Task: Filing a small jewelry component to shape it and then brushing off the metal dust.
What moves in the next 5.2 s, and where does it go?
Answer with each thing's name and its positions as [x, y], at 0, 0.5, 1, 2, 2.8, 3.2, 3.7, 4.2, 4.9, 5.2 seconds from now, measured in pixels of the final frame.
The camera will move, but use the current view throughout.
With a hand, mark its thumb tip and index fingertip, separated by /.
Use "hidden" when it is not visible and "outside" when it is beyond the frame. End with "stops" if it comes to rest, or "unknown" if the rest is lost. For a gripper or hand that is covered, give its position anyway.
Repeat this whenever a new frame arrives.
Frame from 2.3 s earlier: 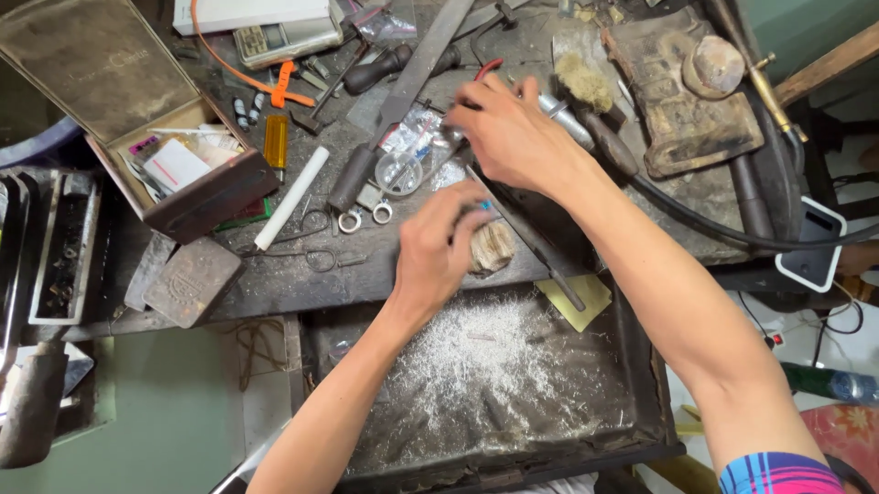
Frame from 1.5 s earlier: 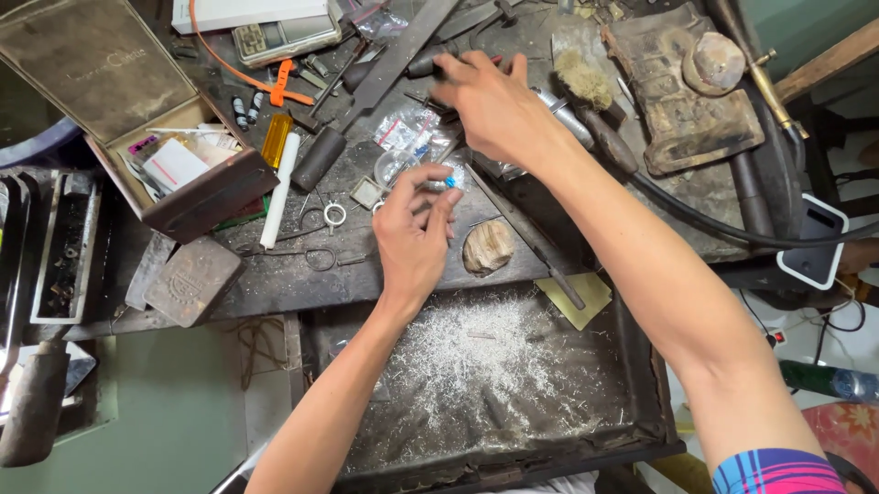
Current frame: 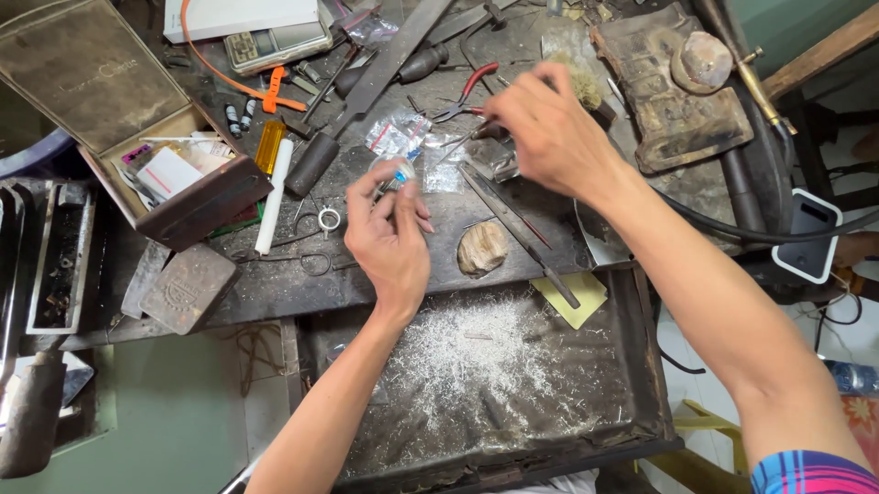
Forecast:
small silver ring with blue stone: [402, 174] [438, 212] [439, 212] [490, 212] [500, 229] [507, 228] stops
thin needle file: [497, 206] [512, 201] [542, 184] [539, 253] [524, 255] [531, 250] [524, 239] [540, 264] [541, 259] [532, 243]
left hand: [409, 186]/[397, 169] [404, 183]/[405, 177] [457, 207]/[454, 195] [488, 220]/[492, 202] [499, 234]/[506, 214] [504, 230]/[510, 216] [498, 235]/[505, 227] stops
right hand: [529, 109]/[493, 117] [515, 233]/[529, 214] [557, 213]/[563, 198] [572, 294]/[556, 286] [546, 289]/[526, 272] [547, 283]/[529, 266] [528, 264]/[510, 250] [547, 302]/[533, 287] [552, 295]/[532, 286] [531, 274]/[513, 265]

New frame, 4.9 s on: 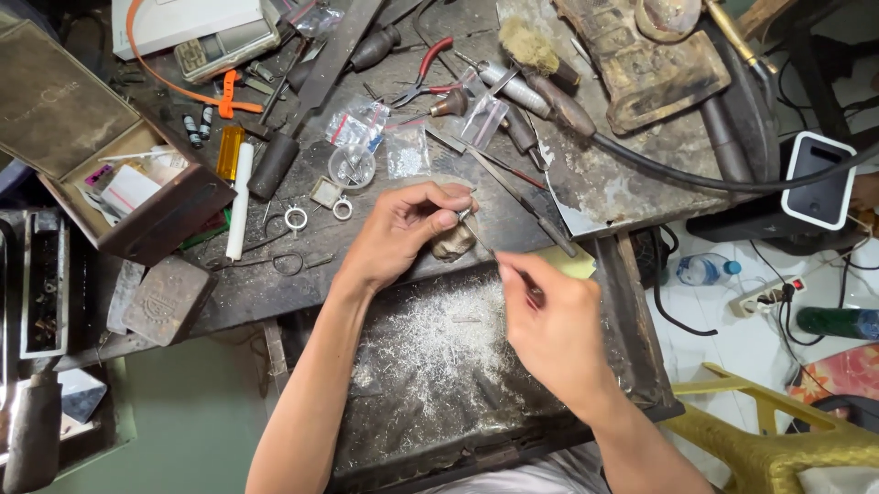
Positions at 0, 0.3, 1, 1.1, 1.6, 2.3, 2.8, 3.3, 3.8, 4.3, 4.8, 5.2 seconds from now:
thin needle file: [481, 239] [469, 223] [456, 195] [482, 235] [480, 235] [482, 238] [454, 192] [481, 236] [479, 232] [459, 201] [486, 242] [485, 239]
right hand: [513, 274]/[494, 266] [491, 254]/[473, 247] [485, 244]/[470, 235] [509, 273]/[489, 263] [508, 271]/[489, 263] [511, 284]/[492, 278] [492, 243]/[473, 238] [511, 279]/[490, 269] [503, 271]/[487, 263] [489, 242]/[473, 235] [512, 285]/[501, 261] [519, 285]/[498, 275]

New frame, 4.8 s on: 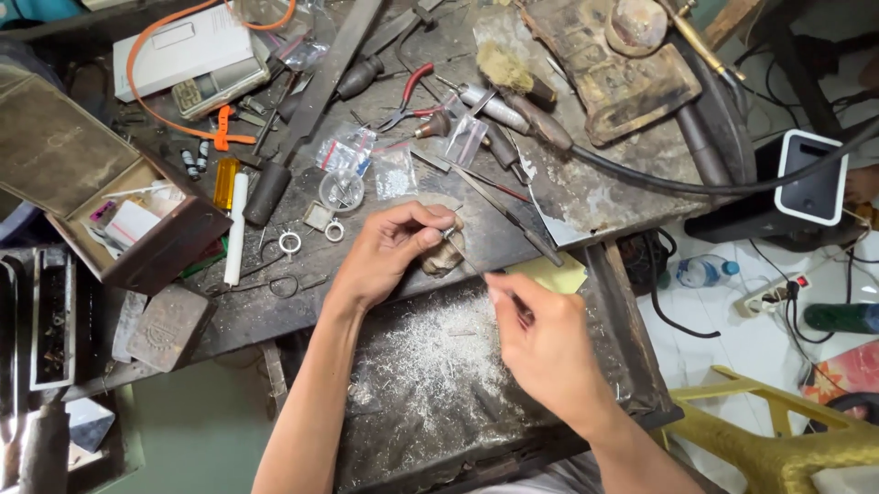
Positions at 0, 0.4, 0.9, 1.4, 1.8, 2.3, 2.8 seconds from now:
thin needle file: [467, 257] [466, 254] [459, 244] [473, 251] [472, 253] [438, 213] [465, 250]
right hand: [494, 298]/[484, 274] [500, 297]/[480, 288] [484, 261]/[465, 251] [499, 293]/[489, 268] [504, 291]/[485, 278] [478, 260]/[463, 249] [495, 292]/[478, 281]

